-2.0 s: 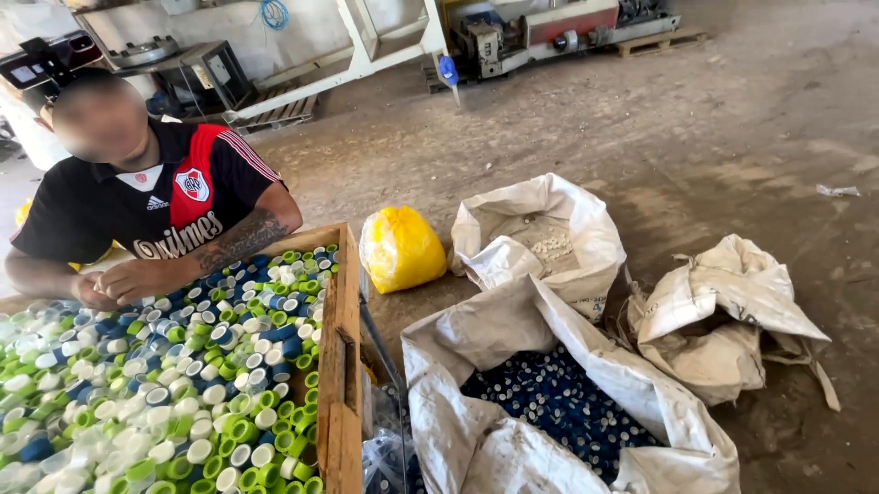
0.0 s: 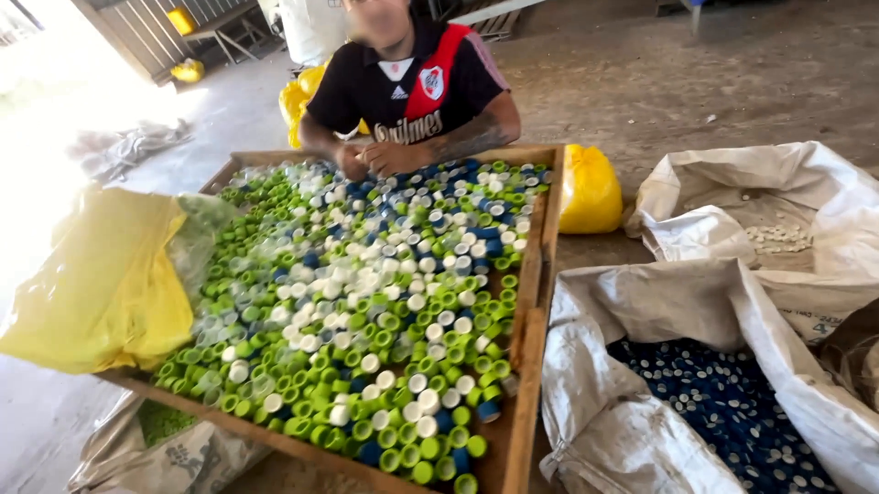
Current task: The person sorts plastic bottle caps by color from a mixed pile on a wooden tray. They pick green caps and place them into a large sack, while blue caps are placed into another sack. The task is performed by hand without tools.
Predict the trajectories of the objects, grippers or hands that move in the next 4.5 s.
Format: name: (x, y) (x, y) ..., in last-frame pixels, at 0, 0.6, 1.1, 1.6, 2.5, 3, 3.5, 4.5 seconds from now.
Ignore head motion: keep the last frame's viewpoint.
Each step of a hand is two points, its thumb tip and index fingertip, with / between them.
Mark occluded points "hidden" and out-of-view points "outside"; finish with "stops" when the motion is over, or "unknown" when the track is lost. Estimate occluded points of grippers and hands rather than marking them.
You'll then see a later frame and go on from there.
bunch of blue bottle caps: hidden hidden hidden hidden (350, 354) (398, 291) (391, 316) hidden
handful of blue bottle caps: hidden hidden hidden hidden hidden (301, 311) (289, 306) (314, 331)

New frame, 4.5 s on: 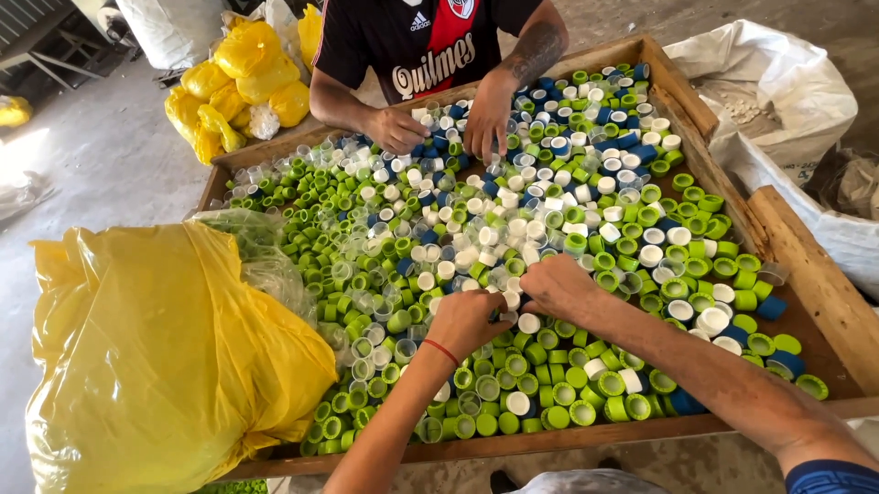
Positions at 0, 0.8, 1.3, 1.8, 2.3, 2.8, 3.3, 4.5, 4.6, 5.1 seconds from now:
bunch of blue bottle caps: hidden (521, 306) (526, 306) (526, 304) (527, 302) (528, 301) (533, 299) (561, 237) (563, 237) (570, 227)
handful of blue bottle caps: (494, 314) (487, 312) (499, 294) (509, 294) (516, 305) (517, 305) (518, 305) (473, 275) (475, 273) (487, 274)
left hand: (505, 325)/(500, 314) (507, 320)/(492, 316) (518, 300)/(496, 303) (531, 304)/(499, 301) (526, 317)/(521, 298) (525, 317)/(518, 303) (530, 320)/(521, 300) (474, 255)/(491, 247) (474, 252)/(491, 247) (491, 255)/(493, 247)
right hand: (527, 310)/(541, 293) (525, 317)/(527, 293) (537, 316)/(540, 296) (532, 315)/(544, 299) (533, 319)/(542, 298) (533, 318)/(536, 289) (534, 321)/(536, 292) (559, 201)/(540, 231) (559, 200)/(541, 230) (562, 202)/(546, 204)

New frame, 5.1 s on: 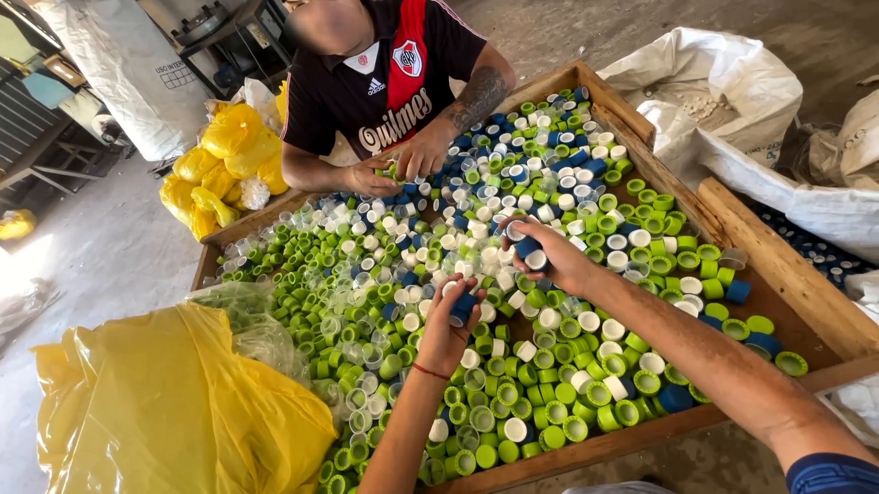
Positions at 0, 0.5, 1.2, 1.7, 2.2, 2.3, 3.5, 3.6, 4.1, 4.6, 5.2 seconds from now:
bunch of blue bottle caps: (527, 247) (527, 246) (616, 328) (622, 377) (618, 384) (618, 383) (552, 321) (557, 324) (631, 228) (604, 265) (566, 319)
handful of blue bottle caps: (460, 303) (479, 310) (510, 338) (509, 341) (511, 342) (510, 344) (517, 343) (519, 344) (514, 336) (512, 331) (526, 327)
left hand: (460, 285)/(463, 277) (488, 293)/(483, 285) (525, 307)/(526, 315) (527, 312)/(528, 320) (530, 318)/(529, 324) (531, 318)/(530, 324) (538, 328)/(539, 318) (537, 327)/(539, 319) (524, 318)/(530, 317) (523, 318)/(528, 314) (543, 336)/(524, 316)
right hand: (515, 225)/(502, 229) (511, 216)/(502, 248) (596, 344)/(583, 339) (628, 390)/(613, 374) (633, 396)/(598, 380) (633, 396)/(599, 378) (544, 337)/(524, 313) (546, 333)/(526, 313) (612, 229)/(612, 223) (606, 254)/(608, 246) (552, 329)/(547, 323)

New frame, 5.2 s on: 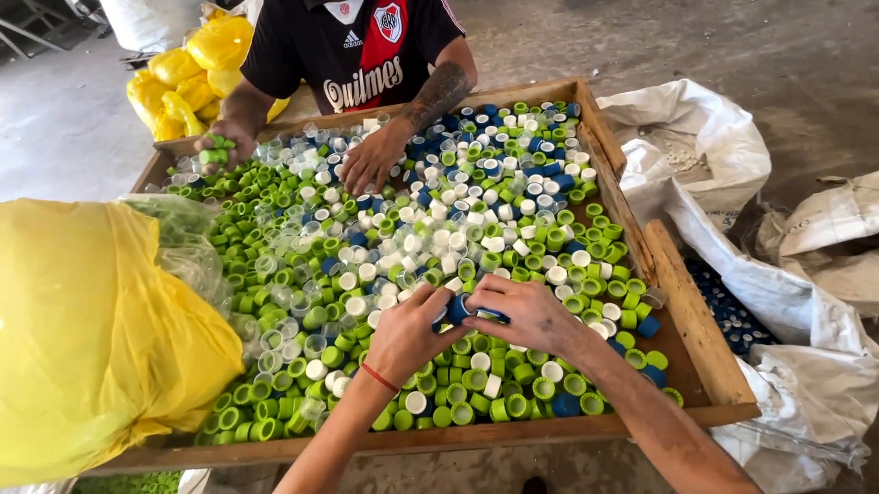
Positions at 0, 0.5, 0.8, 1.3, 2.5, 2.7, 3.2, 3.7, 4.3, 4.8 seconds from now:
bunch of blue bottle caps: (488, 313) (513, 366) (566, 398) (850, 454) (792, 351) (800, 431) (771, 248) hidden hidden hidden
handful of blue bottle caps: (450, 312) (475, 358) (520, 387) outside (736, 428) (751, 427) (751, 417) (803, 386) (819, 382) (814, 392)
left hand: (464, 323)/(452, 301) (490, 371)/(470, 351) (538, 402)/(522, 373) outside (763, 424)/(745, 424) (778, 426)/(756, 425) (767, 404)/(759, 413) (837, 381)/(816, 368) (850, 379)/(837, 363) (863, 378)/(818, 348)
right hand: (472, 319)/(470, 312) (489, 374)/(490, 361) (540, 402)/(549, 395) (873, 436)/(845, 434) (790, 339)/(782, 344) (802, 405)/(797, 411) (811, 288)/(794, 294) (786, 374)/(761, 372) (806, 358)/(782, 365) (791, 382)/(785, 391)

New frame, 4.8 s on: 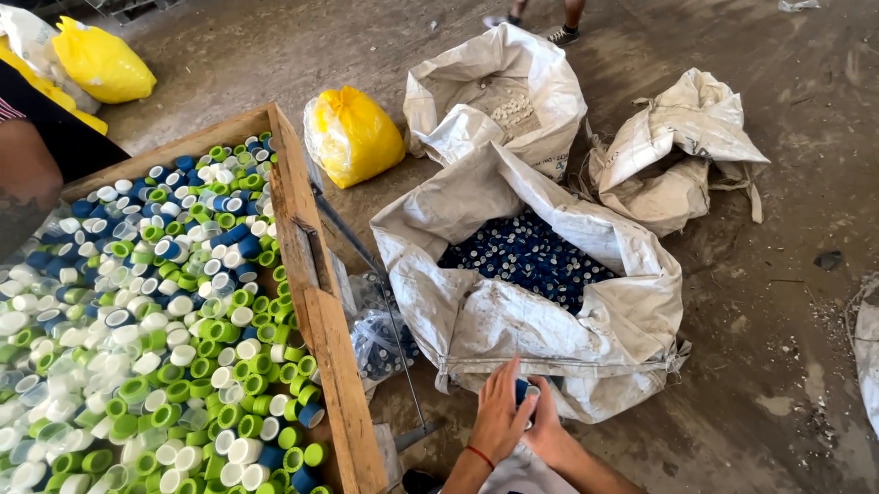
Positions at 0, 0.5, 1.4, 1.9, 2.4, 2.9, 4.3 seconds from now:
handful of blue bottle caps: (525, 394) (541, 294) hidden hidden hidden hidden hidden
left hand: (531, 390)/(515, 356) (460, 421)/(449, 406) outside unknown
right hand: (527, 374)/(520, 387) (560, 286)/(539, 286) (535, 364)/(530, 373) (494, 454)/(485, 463) (321, 305)/(309, 301) (177, 399)/(151, 391) (33, 491)/(15, 472)

